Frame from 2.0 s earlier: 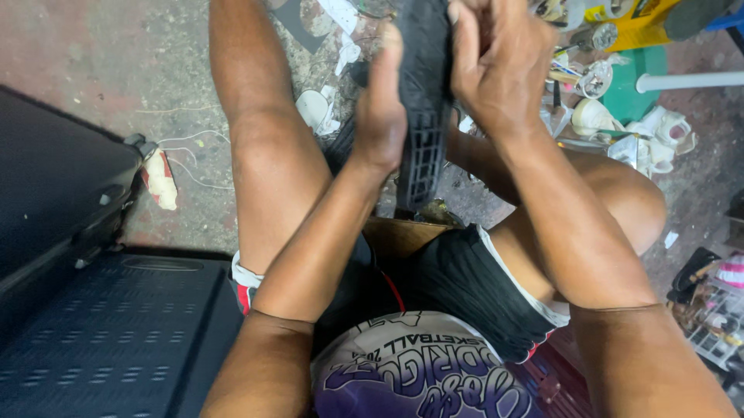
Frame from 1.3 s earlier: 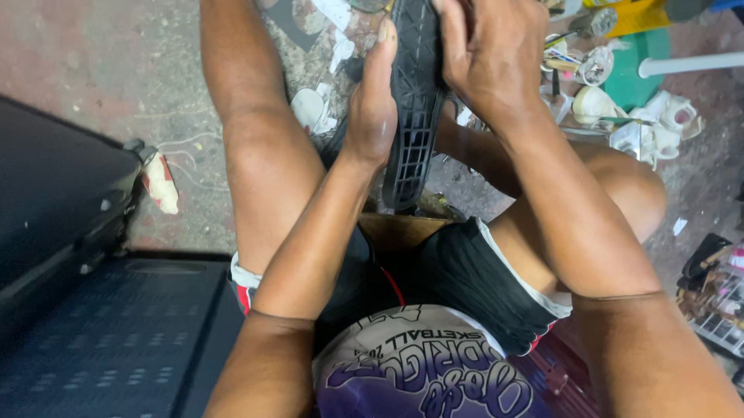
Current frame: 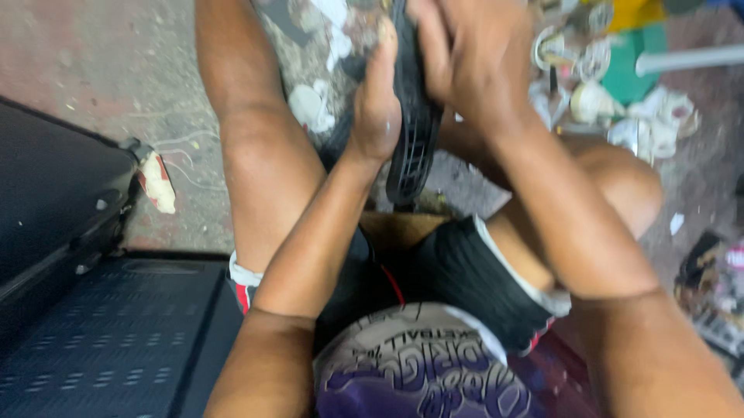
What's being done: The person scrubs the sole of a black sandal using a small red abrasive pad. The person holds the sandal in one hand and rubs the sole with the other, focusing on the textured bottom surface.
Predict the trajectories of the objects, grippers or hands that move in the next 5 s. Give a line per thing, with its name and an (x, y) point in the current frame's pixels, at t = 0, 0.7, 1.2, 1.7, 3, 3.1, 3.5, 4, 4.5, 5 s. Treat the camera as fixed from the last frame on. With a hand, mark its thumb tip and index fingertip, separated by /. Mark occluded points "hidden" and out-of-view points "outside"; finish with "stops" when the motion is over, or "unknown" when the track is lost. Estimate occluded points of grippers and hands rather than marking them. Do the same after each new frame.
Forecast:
black rubber sandal sole: (416, 93) (401, 93) (416, 86) (421, 86) (383, 64) (387, 64) (498, 69) (486, 28) (442, 26) (415, 23)
small red abrasive pad: hidden (431, 24) hidden hidden (420, 29) (419, 33) (416, 43) (411, 55) (406, 70) (384, 84)
left hand: (378, 34)/(427, 44) (350, 24)/(408, 12) (380, 40)/(435, 35) (387, 35)/(428, 14) (253, 13)/outside (260, 15)/outside (386, 46)/(449, 25) (389, 25)/outside (368, 12)/(423, 32) (360, 16)/(410, 18)
right hand: (422, 6)/(430, 13) (426, 13)/(433, 9) (434, 12)/(440, 9) (435, 18)/(435, 12) (428, 19)/(431, 18) (432, 20)/(433, 15) outside outside (388, 69)/(401, 62) (386, 84)/(397, 79)

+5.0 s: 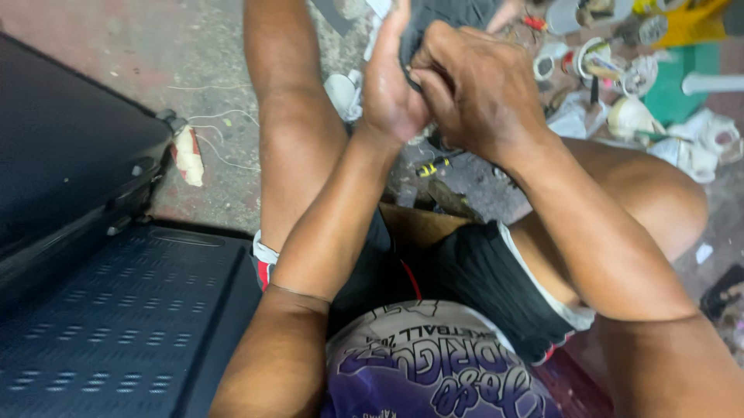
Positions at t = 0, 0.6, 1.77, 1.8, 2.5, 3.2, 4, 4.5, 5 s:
black rubber sandal sole: (456, 12) (400, 21) (425, 118) (423, 118) (438, 90) (413, 61) (360, 52) (353, 82) (354, 84)
small red abrasive pad: (421, 72) (452, 21) (559, 244) (560, 244) hidden hidden hidden hidden hidden
left hand: (399, 3)/(452, 6) (374, 22)/outside (390, 114)/(430, 105) (390, 113)/(430, 106) (407, 89)/(441, 83) (378, 63)/(403, 45) (334, 83)/(332, 31) (297, 116)/(338, 59) (307, 122)/(348, 69)
right hand: (423, 73)/(435, 67) (460, 12)/(471, 33) (549, 249)/(545, 226) (551, 250)/(547, 227) (568, 203)/(572, 200) (513, 208)/(517, 207) (507, 195)/(512, 194) (509, 189)/(515, 188) (507, 202)/(523, 191)

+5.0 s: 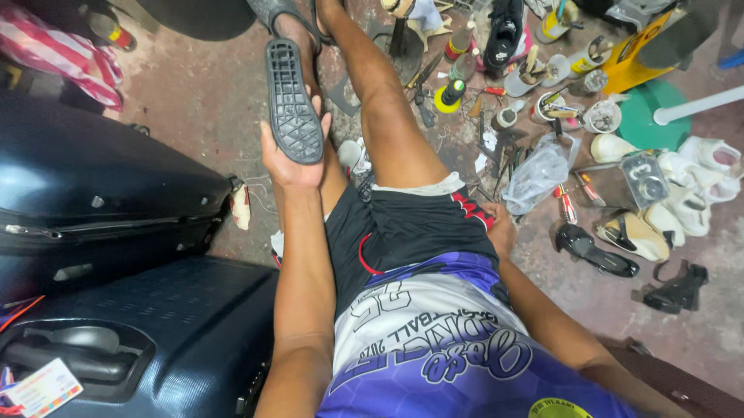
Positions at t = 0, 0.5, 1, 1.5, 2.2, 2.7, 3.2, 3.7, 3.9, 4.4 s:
black rubber sandal sole: (292, 102) (297, 110) (312, 112) (316, 106) (323, 98) (338, 98) (347, 107) (332, 119) stops
small red abrasive pad: hidden hidden (432, 160) (378, 185) (341, 140) (334, 142) hidden hidden hidden hidden
left hand: (261, 124)/(288, 94) (269, 131)/(294, 98) (271, 126)/(309, 88) (276, 114)/(313, 87) (292, 105)/(323, 82) (307, 98)/(339, 86) (317, 102)/(349, 91) (316, 109)/(333, 105) (318, 110)/(334, 105) (319, 108)/(339, 103)
right hand: (471, 218)/(486, 208) (491, 211)/(491, 203) (431, 169)/(441, 159) (384, 184)/(381, 178) (347, 140)/(346, 134) (338, 146)/(337, 138) (337, 149)/(334, 141) (326, 107)/(325, 103) (321, 112)/(319, 107) (334, 136)/(329, 133)

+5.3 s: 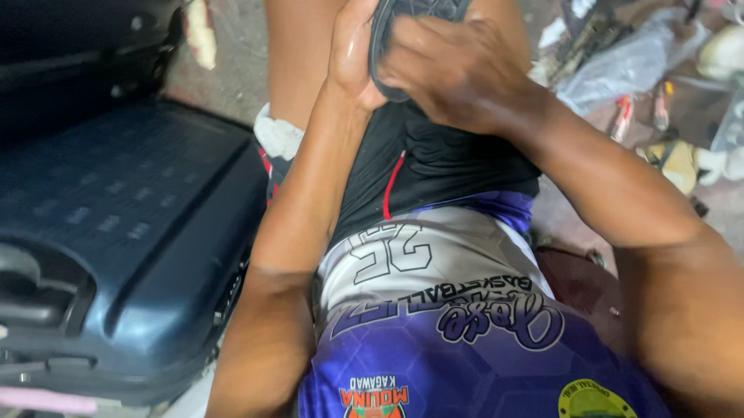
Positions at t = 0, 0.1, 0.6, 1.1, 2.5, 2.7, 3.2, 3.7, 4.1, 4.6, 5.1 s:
black rubber sandal sole: (418, 9) (423, 10) (420, 9) (413, 13) (367, 99) (386, 106) (410, 123) (414, 111) (428, 118) (426, 112) (433, 108)
small red abrasive pad: hidden hidden hidden hidden hidden hidden (449, 42) (455, 26) (440, 32) (437, 23) (456, 17)
left hand: outside/(425, 2) outside outside outside (377, 33)/outside (370, 52)/outside (390, 45)/outside (377, 22)/outside (390, 22)/outside (381, 25)/(429, 9) (381, 33)/(416, 5)
right hand: (400, 91)/(403, 88) (392, 88)/(404, 83) (392, 94)/(404, 89) (393, 99)/(396, 89) (482, 5)/(486, 4) outside (444, 37)/(455, 35) (450, 24)/(456, 17) (429, 13)/(431, 7) (429, 11)/(434, 6) outside

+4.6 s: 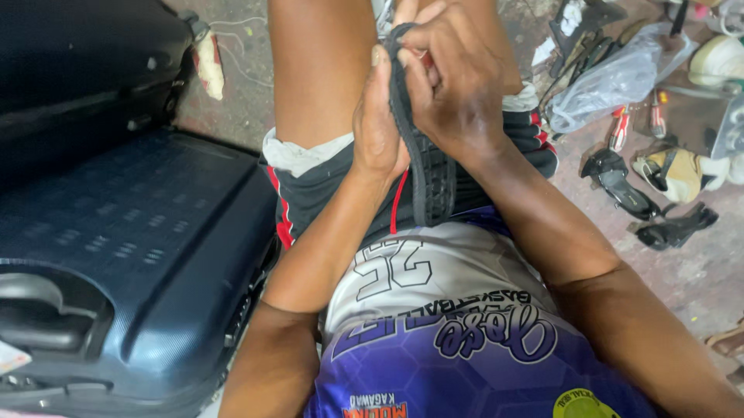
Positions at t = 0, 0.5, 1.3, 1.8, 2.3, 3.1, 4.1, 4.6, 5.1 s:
black rubber sandal sole: (418, 137) (425, 132) (427, 130) (427, 131) (428, 130) (416, 130) (410, 132) (410, 127) (414, 117)
small red abrasive pad: (423, 58) (442, 51) (434, 50) (436, 50) (441, 49) (408, 72) hidden hidden (394, 58)
left hand: (370, 57)/(418, 39) (371, 62)/(405, 33) (373, 59)/(409, 28) (382, 56)/(418, 28) (378, 60)/(414, 35) (365, 47)/(412, 25) (368, 65)/(405, 46) (363, 48)/(410, 27) (349, 46)/(401, 54)
right hand: (415, 47)/(420, 43) (415, 34)/(422, 31) (417, 41)/(425, 40) (423, 37)/(431, 38) (414, 43)/(419, 38) (404, 59)/(408, 59) (403, 51)/(405, 42) (394, 60)/(395, 51) (394, 46)/(398, 49)

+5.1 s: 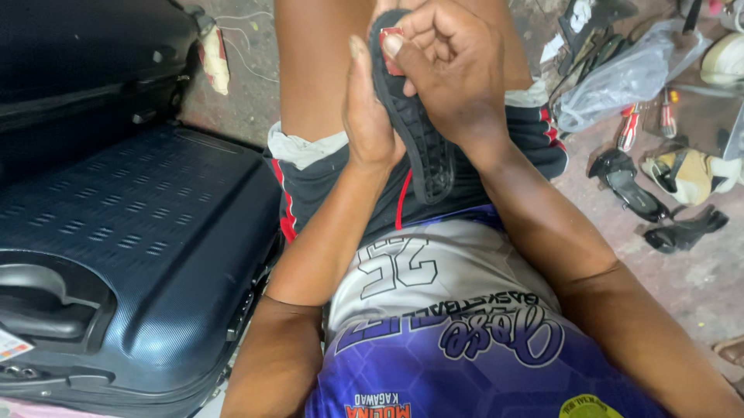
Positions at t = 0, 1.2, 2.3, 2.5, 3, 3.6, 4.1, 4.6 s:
black rubber sandal sole: (413, 111) (389, 113) (380, 60) (370, 63) (372, 61) (372, 74) (362, 59) (367, 86)
small red abrasive pad: (392, 51) (391, 54) (380, 90) (395, 76) (398, 82) hidden hidden hidden
left hand: (347, 40)/(399, 48) (327, 42)/(390, 18) (308, 30)/outside (328, 34)/outside (324, 33)/outside (313, 22)/(365, 14) (313, 23)/outside (319, 22)/(362, 29)
right hand: (391, 39)/(396, 42) (361, 47)/(369, 49) (381, 91)/(390, 91) (369, 61)/(379, 69) (370, 60)/(383, 68) (367, 23)/(363, 36) (366, 66)/(371, 64) (355, 35)/(364, 34)

